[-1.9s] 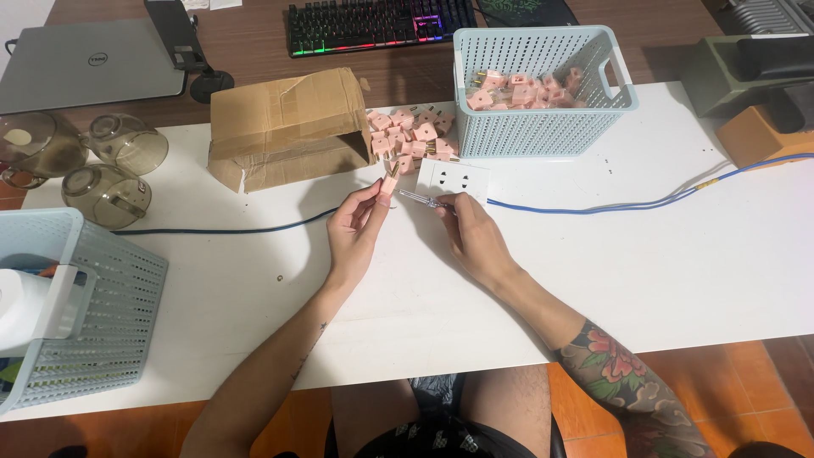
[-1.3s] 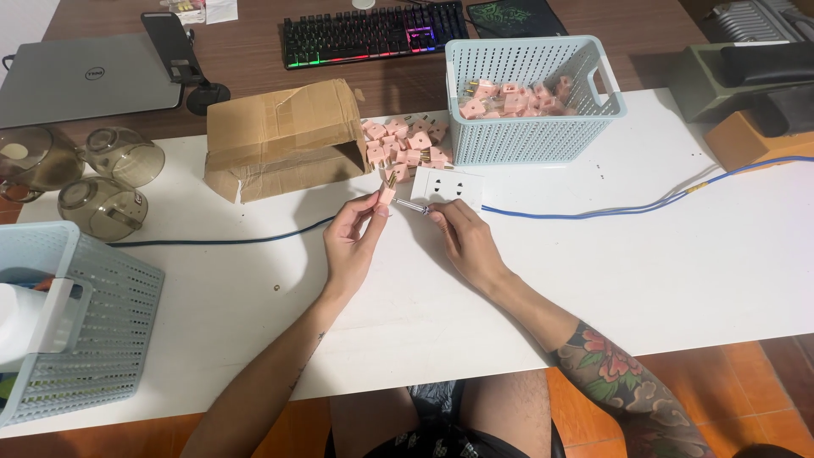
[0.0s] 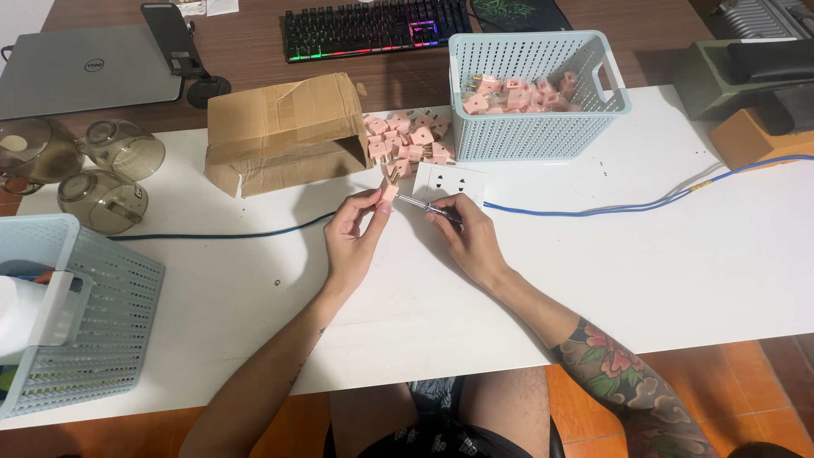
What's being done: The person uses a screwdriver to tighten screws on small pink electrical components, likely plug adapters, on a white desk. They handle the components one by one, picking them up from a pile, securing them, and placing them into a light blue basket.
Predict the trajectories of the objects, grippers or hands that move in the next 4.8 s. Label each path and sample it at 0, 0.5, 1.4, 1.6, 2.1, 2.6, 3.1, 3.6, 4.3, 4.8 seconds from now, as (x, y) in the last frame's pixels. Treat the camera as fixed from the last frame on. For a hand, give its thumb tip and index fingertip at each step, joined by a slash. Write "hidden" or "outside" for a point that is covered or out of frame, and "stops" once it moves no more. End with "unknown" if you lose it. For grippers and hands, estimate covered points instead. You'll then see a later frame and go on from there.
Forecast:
left hand: (388, 207)/(382, 194) (384, 207)/(379, 195) (383, 206)/(377, 194) (381, 205)/(375, 193) (381, 206)/(376, 194) (380, 205)/(375, 194) (380, 205)/(376, 193) (381, 205)/(376, 194) (382, 205)/(378, 193) (372, 197)/(378, 189)
right hand: (428, 215)/(434, 207) (432, 214)/(435, 207) (425, 219)/(431, 208) (428, 218)/(429, 213) (428, 222)/(433, 214) (429, 218)/(429, 215) (431, 214)/(424, 221) (427, 220)/(430, 223) (427, 221)/(428, 225) (430, 221)/(435, 211)

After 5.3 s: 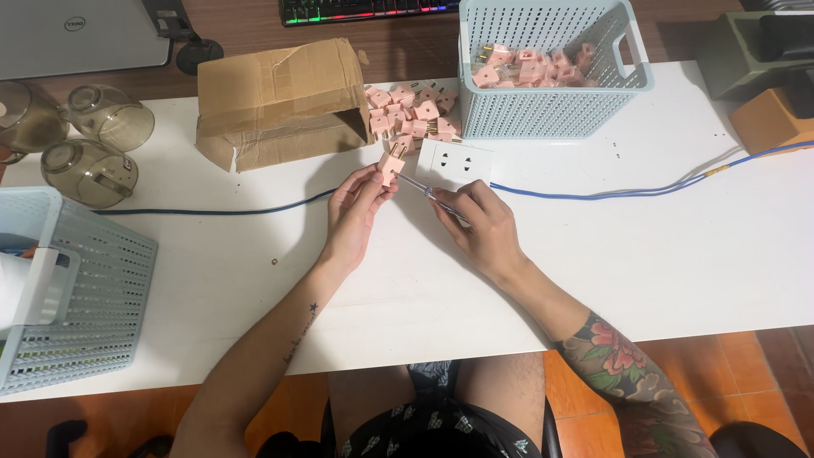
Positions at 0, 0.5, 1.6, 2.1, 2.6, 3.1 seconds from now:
pink plug: (390, 167) (391, 171) (399, 175) (412, 188) (276, 132) hidden
clear-handled tester screwdriver: (432, 195) (434, 188) (417, 214) stops
left hand: (380, 178)/(384, 168) (390, 187)/(384, 176) (391, 190)/(384, 173) (386, 203)/(379, 180) (305, 174)/(291, 156) (309, 181)/(296, 164)
right hand: (437, 203)/(439, 197) (431, 201)/(445, 186) (424, 219)/(428, 209) (411, 198)/(411, 180) (285, 137)/(285, 120) (262, 120)/(266, 113)

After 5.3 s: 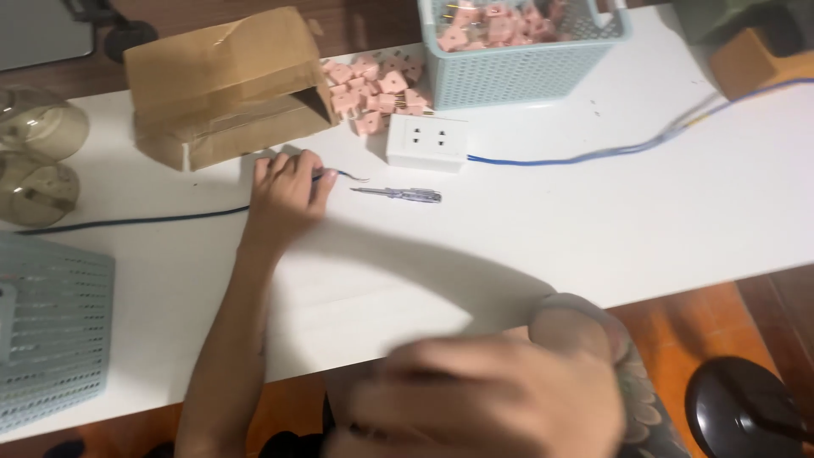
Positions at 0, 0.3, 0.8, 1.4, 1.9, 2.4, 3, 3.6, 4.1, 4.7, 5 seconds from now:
clear-handled tester screwdriver: (399, 193) (399, 193) (399, 193) (399, 193) hidden hidden hidden hidden hidden (404, 197) (419, 147)
left hand: (328, 173)/(315, 177) (340, 172)/(329, 190) (356, 184)/(354, 188) (368, 193)/(365, 194) (367, 195)/(364, 200) (359, 187)/(357, 189) (358, 185)/(356, 189) (359, 186)/(357, 190) (359, 187)/(354, 192) (351, 160)/(347, 141) (372, 153)/(373, 124)
right hand: outside/(345, 441) (368, 181)/(358, 162) (392, 173)/(385, 163) (389, 181)/(386, 182) (390, 191)/(388, 183) (378, 193)/(378, 185) (383, 190)/(382, 180) (383, 192)/(386, 183) (381, 192)/(381, 185) (418, 204)/(423, 190) (438, 169)/(439, 154)

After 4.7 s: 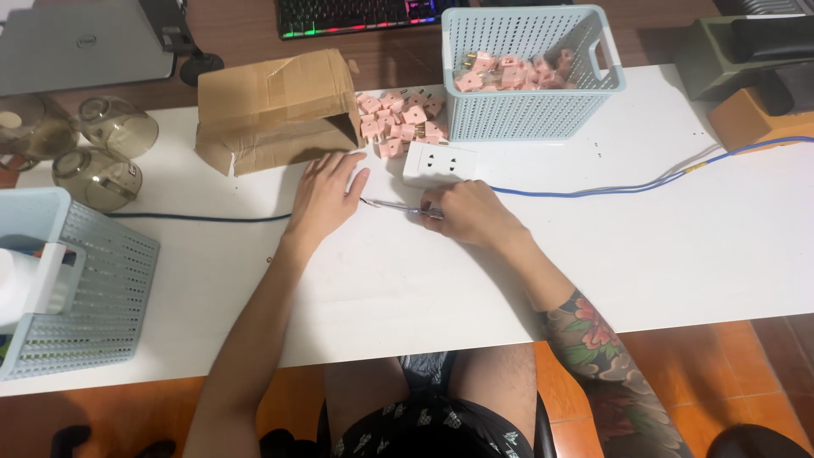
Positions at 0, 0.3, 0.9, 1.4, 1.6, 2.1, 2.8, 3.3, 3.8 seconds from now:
clear-handled tester screwdriver: (410, 210) (425, 165) (435, 145) (450, 155) (438, 156) (422, 190) (426, 180) (416, 191) (415, 193)
pink plug: (390, 148) (386, 152) (379, 161) (387, 170) (395, 179) (396, 192) (400, 206) (403, 217) (404, 220)
left hand: (367, 173)/(365, 157) (387, 171)/(391, 146) (377, 174)/(377, 153) (380, 186)/(378, 162) (388, 192)/(386, 168) (395, 202)/(396, 179) (407, 216)/(406, 195) (411, 228)/(406, 211) (411, 232)/(404, 216)
right hand: (422, 217)/(428, 206) (441, 187)/(444, 174) (441, 163)/(447, 150) (455, 146)/(447, 134) (429, 164)/(422, 149) (403, 200)/(401, 178) (426, 184)/(422, 165) (406, 204)/(412, 184) (411, 204)/(411, 184)

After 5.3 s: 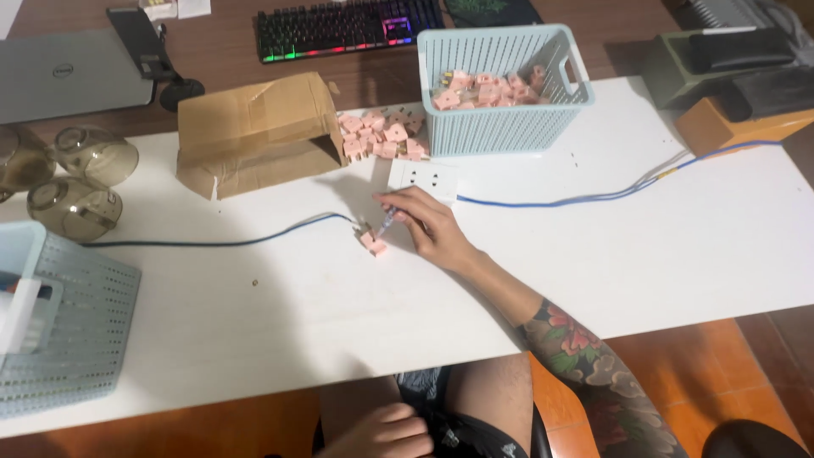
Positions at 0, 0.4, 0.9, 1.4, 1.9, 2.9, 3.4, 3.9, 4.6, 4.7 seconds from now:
clear-handled tester screwdriver: (387, 221) (387, 229) (389, 234) (385, 228) (385, 230) (380, 228) (388, 223) (392, 225) (414, 228) (413, 232)
pink plug: (373, 243) (373, 243) (373, 243) (373, 243) (386, 253) (389, 249) (391, 247) (387, 241) (382, 230) (389, 239)
left hand: (428, 437)/(412, 438) (432, 430)/(410, 436) (424, 432)/(412, 442) (423, 424)/(427, 421) (387, 263)/(383, 237) (396, 258)/(390, 239) (397, 262)/(391, 239) (397, 254)/(395, 237) (385, 229)/(382, 224) (383, 228)/(382, 223)
right hand: (397, 214)/(379, 198) (395, 221)/(374, 212) (399, 222)/(373, 217) (396, 225)/(373, 210) (378, 236)/(372, 216) (385, 233)/(374, 213) (384, 230)/(368, 211) (394, 224)/(384, 211) (384, 238)/(390, 229) (386, 249)/(392, 233)

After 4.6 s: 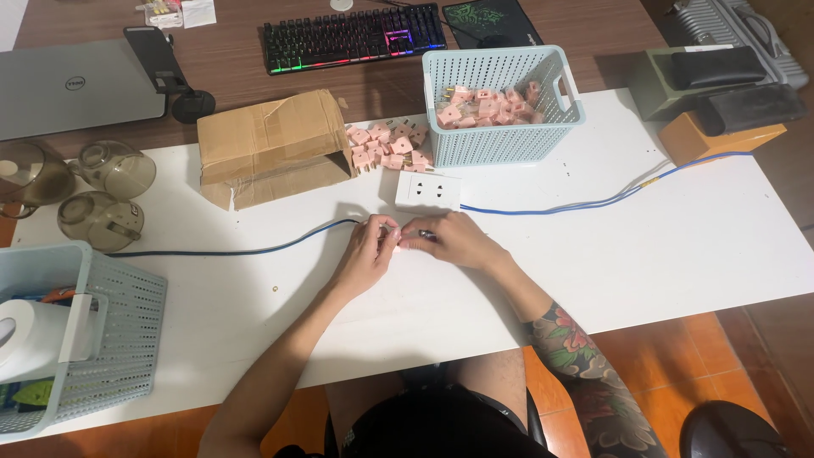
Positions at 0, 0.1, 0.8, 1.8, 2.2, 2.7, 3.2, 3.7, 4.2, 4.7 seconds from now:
clear-handled tester screwdriver: (426, 235) (425, 239) (428, 233) (427, 232) (427, 233) (424, 234) (417, 238) (422, 234) (422, 235) (432, 197)
left hand: (398, 235)/(394, 230) (397, 235)/(395, 230) (398, 231)/(400, 210) (395, 233)/(391, 200) (390, 232)/(390, 203) (390, 233)/(391, 212) (392, 243)/(388, 210) (401, 251)/(399, 225) (398, 251)/(401, 230) (386, 228)/(389, 217)
right hand: (400, 245)/(404, 236) (401, 255)/(405, 239) (399, 243)/(409, 232) (395, 258)/(401, 222) (398, 258)/(401, 220) (396, 255)/(403, 224) (399, 247)/(397, 227) (405, 247)/(408, 225) (402, 247)/(410, 231) (427, 207)/(427, 171)

